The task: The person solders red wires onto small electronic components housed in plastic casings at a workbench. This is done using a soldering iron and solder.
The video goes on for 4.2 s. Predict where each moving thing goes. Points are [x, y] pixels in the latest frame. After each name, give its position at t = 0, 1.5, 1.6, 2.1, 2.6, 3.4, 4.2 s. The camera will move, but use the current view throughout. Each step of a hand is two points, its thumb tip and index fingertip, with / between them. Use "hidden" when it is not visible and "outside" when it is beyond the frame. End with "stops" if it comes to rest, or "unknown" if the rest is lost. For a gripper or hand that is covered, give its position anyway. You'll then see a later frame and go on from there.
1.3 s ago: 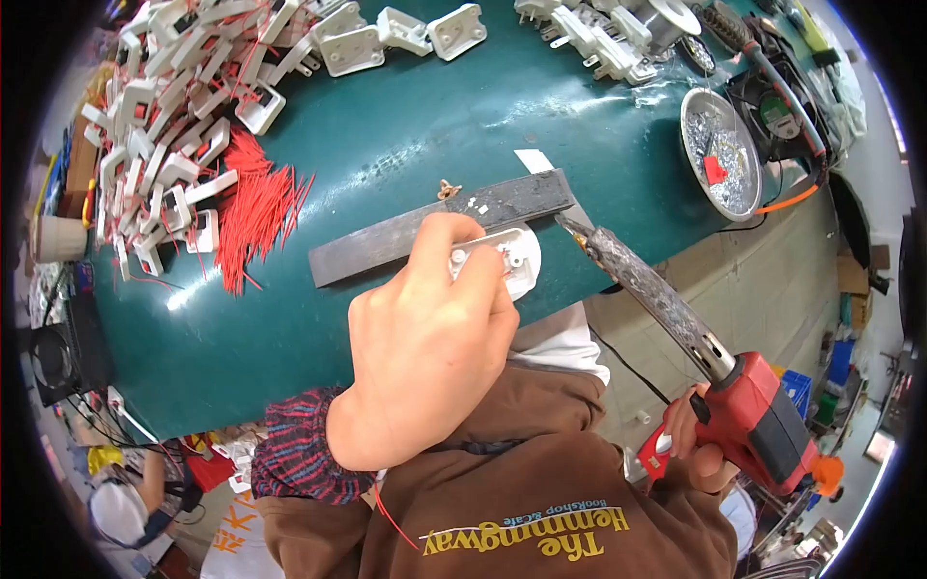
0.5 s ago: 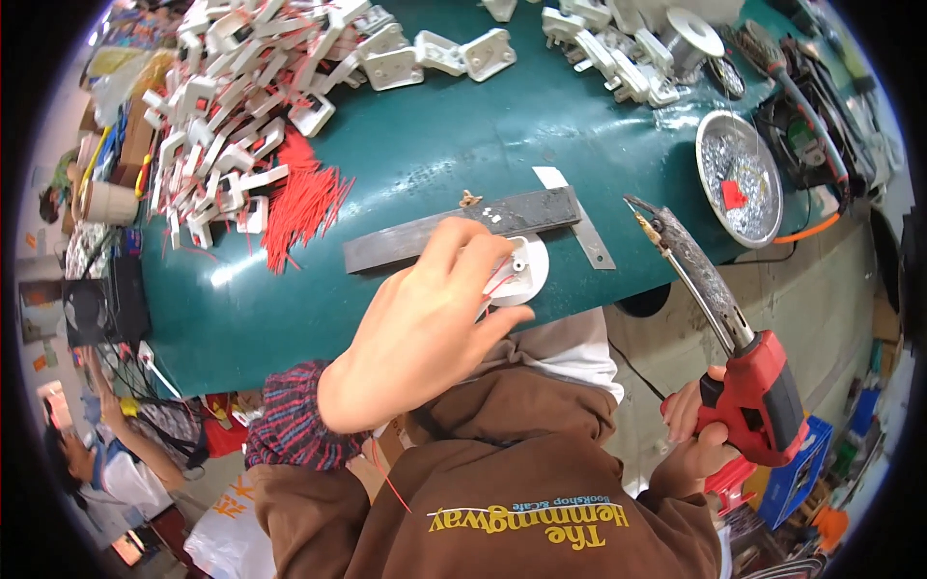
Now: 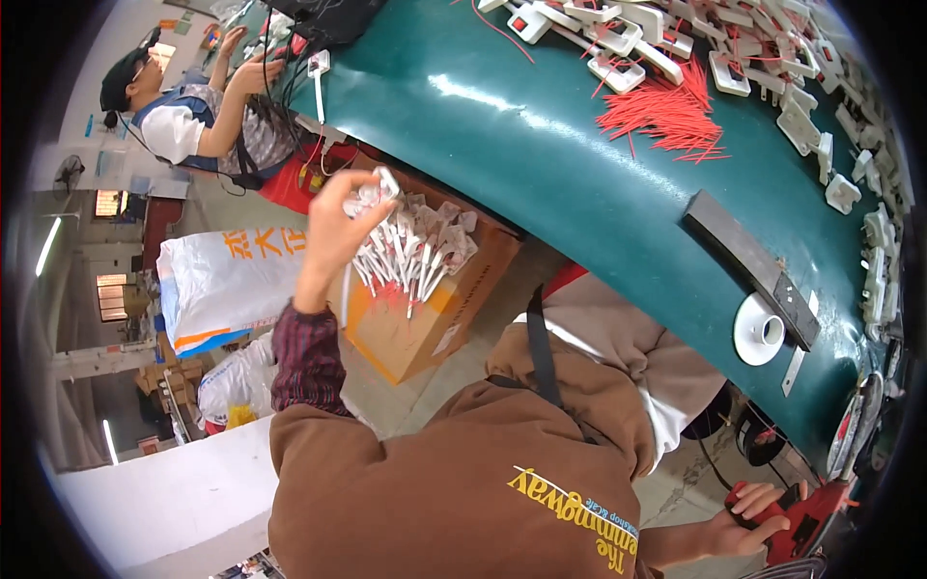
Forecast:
red soldering gun: [814, 510] [806, 489] [805, 490] [803, 492] [798, 498] [795, 503] [795, 486]
white plastic plug plate: hidden [795, 188] [783, 194] [780, 311] [770, 325] [776, 332] [776, 332]
left hand: [387, 203]/[373, 182] [773, 164]/[788, 158] [766, 168]/[782, 157] [761, 282]/[750, 269] [754, 301]/[743, 291] [718, 197]/[718, 179] [582, 7]/outside
right hand: [788, 524]/[805, 478] [769, 503]/[787, 463] [766, 507]/[786, 465] [761, 520]/[784, 469] [757, 525]/[776, 474] [757, 520]/[778, 480] [759, 501]/[777, 469]

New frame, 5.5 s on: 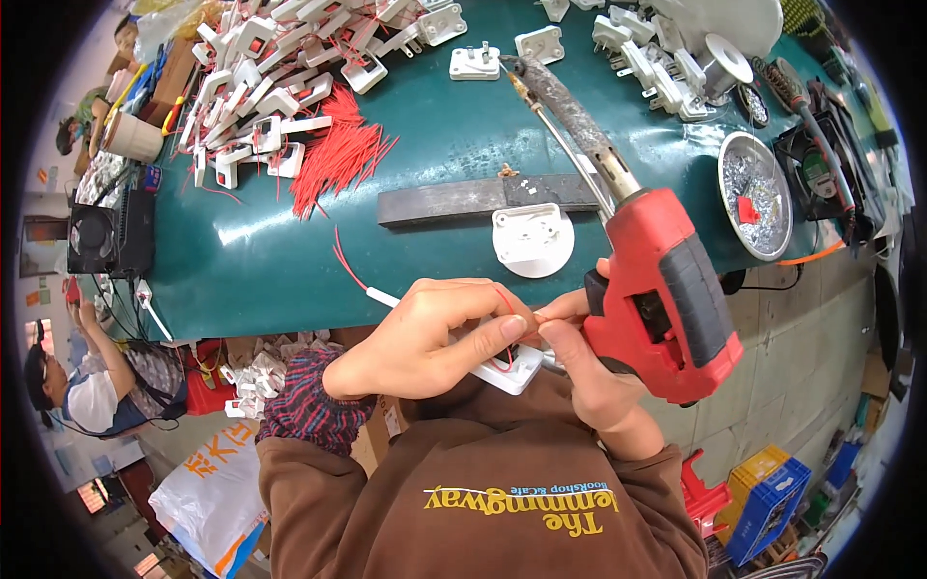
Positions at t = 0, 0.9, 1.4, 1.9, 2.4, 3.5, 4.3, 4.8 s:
red soldering gun: [646, 232] [640, 245] [791, 296] [775, 292] [783, 266] [786, 278] [790, 239] [701, 217]
white switch housing with stem and red wires: [500, 362] [489, 379] [490, 298] [498, 291] stops
left hand: [522, 328]/[524, 334] [527, 348]/[519, 340] [511, 265]/[500, 261] [516, 266]/[506, 261] [519, 267]/[510, 260] [517, 268]/[508, 260] [520, 261]/[505, 256] [516, 261]/[510, 249]
right hand: [554, 325]/[546, 310] [550, 355]/[581, 269] [765, 367]/[744, 305] [801, 368]/[776, 326] [838, 362]/[780, 280] [822, 333]/[806, 302] [790, 345]/[740, 264] [630, 301]/[626, 241]

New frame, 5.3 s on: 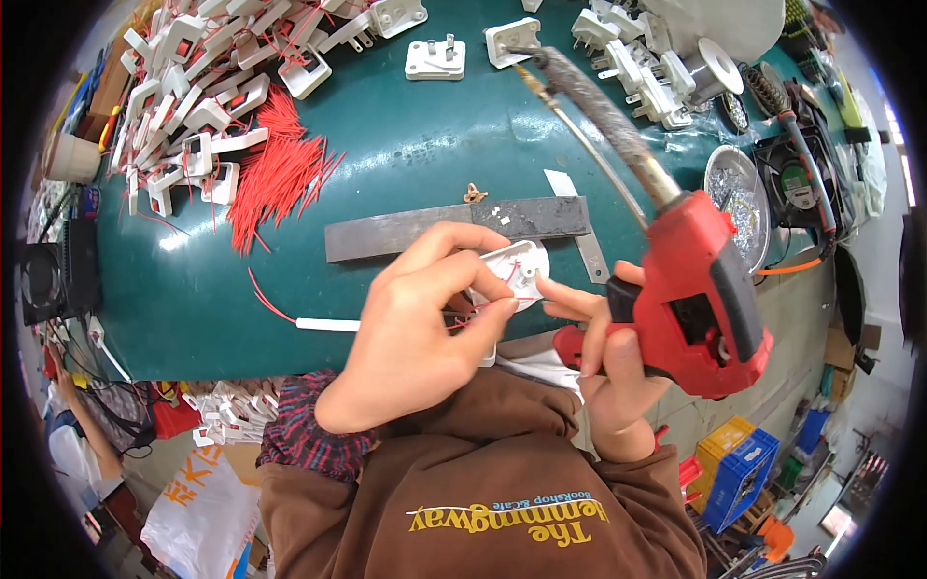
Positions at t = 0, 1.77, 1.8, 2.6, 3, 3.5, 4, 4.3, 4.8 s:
red soldering gun: [687, 232] [709, 428] [709, 428] [713, 433] [718, 419] [724, 354] [806, 263] outside [536, 8]
white plastic plug plate: [508, 276] [521, 275] [521, 275] [519, 276] [517, 276] [500, 276] [501, 267] [447, 277] [103, 421]
white plastic plug plate: [513, 42] [513, 42] [513, 42] [513, 42] [513, 42] [513, 42] [513, 42] [513, 42] [576, 85]
white switch housing with stem and red wires: [463, 334] [485, 333] [485, 333] [485, 332] [480, 324] [465, 326] [458, 318] [372, 389] [159, 473]
left hand: [506, 311]/[504, 298] [506, 296]/[500, 290] [505, 297]/[499, 290] [504, 294]/[499, 288] [496, 296]/[492, 291] [495, 294]/[483, 287] [512, 294]/[490, 276] [473, 334]/[416, 301] [119, 447]/[113, 433]
right hand: [618, 333]/[613, 256] [683, 525]/[660, 490] [681, 526]/[659, 490] [689, 514]/[670, 474] [691, 520]/[672, 419] [708, 439]/[673, 347] [715, 291]/[744, 255] [611, 101]/[637, 27] [561, 45]/outside

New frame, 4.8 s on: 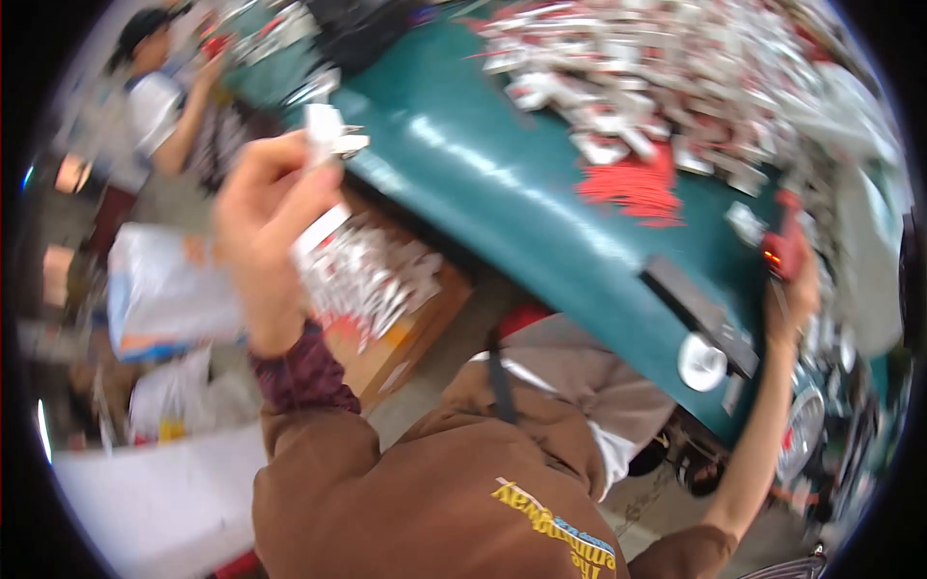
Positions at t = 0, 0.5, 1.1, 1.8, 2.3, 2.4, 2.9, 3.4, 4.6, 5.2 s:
red soldering gun: [786, 232] [830, 333] [761, 360] [777, 415] [760, 429] [763, 437] [773, 433] [767, 424] [710, 395] [758, 427]
white plastic plug plate: [326, 135] [320, 245] hidden hidden hidden hidden hidden hidden hidden hidden
white plastic plug plate: [775, 292] [781, 338] [709, 359] [695, 324] [692, 346] stops
white switch housing with stem and red wires: [316, 232] [322, 273] hidden hidden hidden hidden hidden hidden hidden hidden
white switch housing with stem and red wires: hidden hidden hidden hidden hidden hidden [574, 112] [575, 107] [634, 413] [656, 383]
left hand: [320, 168]/[310, 153] [337, 247]/[326, 248] [705, 364]/[720, 333] [701, 307]/[706, 305] [693, 334]/[707, 332] [700, 339]/[713, 333] [548, 106]/[570, 88] [580, 107]/[580, 102] [664, 415]/[655, 401] [673, 368]/[671, 361]
right hand: [781, 262]/[797, 231] [788, 360]/[798, 345] [718, 376]/[743, 365] [729, 414]/[758, 404] [710, 424]/[744, 416] [714, 429]/[746, 422] [729, 432]/[751, 421] [719, 425]/[745, 415] [655, 411]/[671, 398] [697, 429]/[735, 413]

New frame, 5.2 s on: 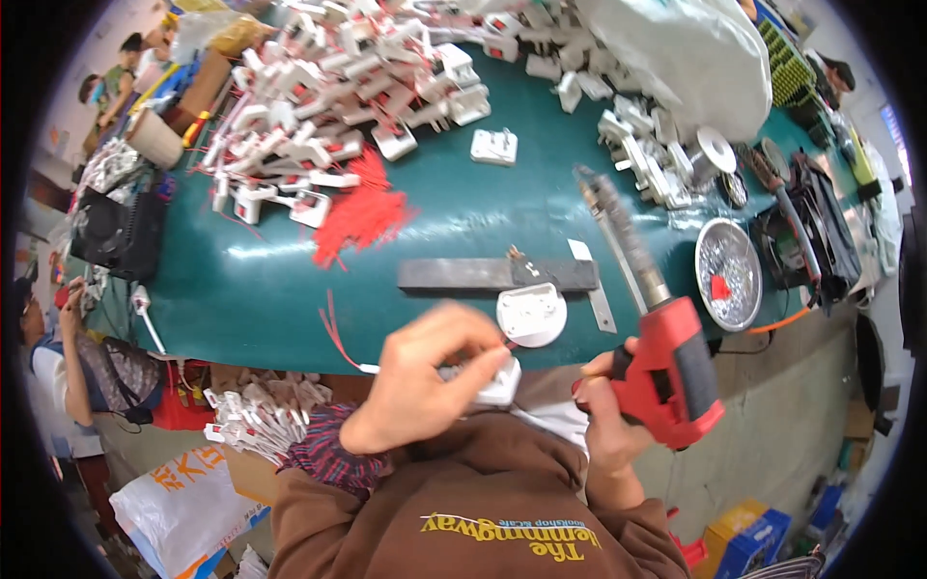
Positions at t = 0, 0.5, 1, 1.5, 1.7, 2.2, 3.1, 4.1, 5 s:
red soldering gun: [668, 330] [747, 383] [732, 351] [736, 367] [734, 372] [735, 372] [767, 372] [656, 299] [745, 393]
white switch housing with stem and red wires: [490, 381] [529, 361] [537, 362] [537, 361] [539, 361] [537, 361] [537, 360] [529, 351] [532, 360]
left hand: [499, 355]/[492, 350] [533, 325]/[523, 325] [536, 324]/[523, 325] [533, 320]/[526, 310] [536, 320]/[527, 308] [534, 320]/[525, 312] [531, 321]/[523, 313] [533, 316]/[531, 308] [529, 326]/[522, 321]
right hand: [593, 379]/[629, 334] [730, 447]/[693, 451] [765, 411]/[718, 373] [727, 450]/[746, 374] [738, 441]/[768, 352] [727, 451]/[757, 363] [778, 429]/[770, 399] [586, 375]/[582, 362] [686, 433]/[677, 356]

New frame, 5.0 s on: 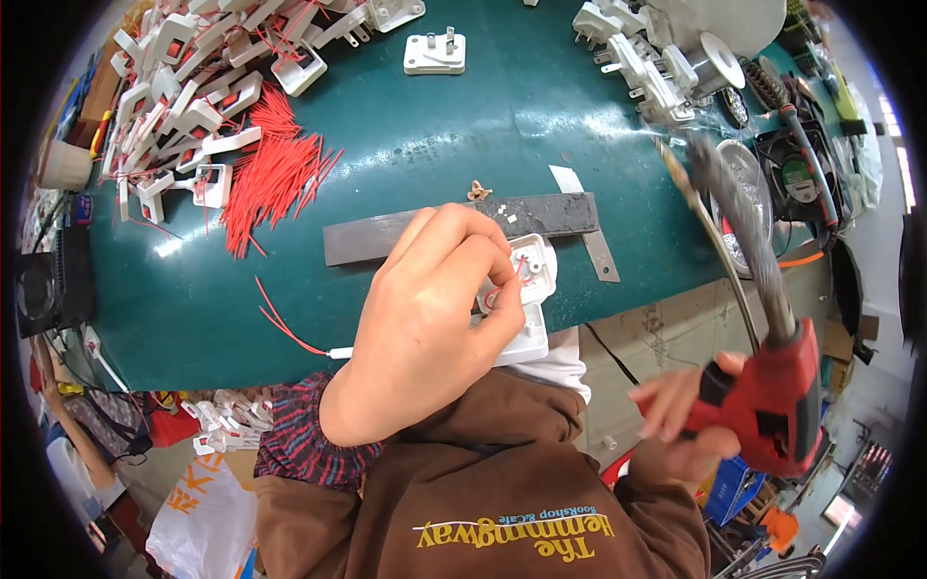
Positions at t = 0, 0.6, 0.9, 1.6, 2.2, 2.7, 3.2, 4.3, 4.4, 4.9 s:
red soldering gun: [778, 365] [732, 412] [719, 413] [718, 411] [727, 415] [722, 412] [728, 419] [743, 364] [748, 361] [772, 342]
white switch housing with stem and red wires: [516, 334] [525, 334] [523, 331] [522, 329] [522, 329] [520, 331] hidden [509, 334] [507, 333] [506, 389]
right hand: [713, 414]/[693, 307] [707, 498]/[704, 452] [684, 512]/[704, 462] [683, 508]/[707, 447] [717, 495]/[714, 455] [681, 505]/[709, 449] [682, 508]/[709, 452] [727, 444]/[697, 365] [733, 438]/[702, 363] [755, 402]/[724, 333]

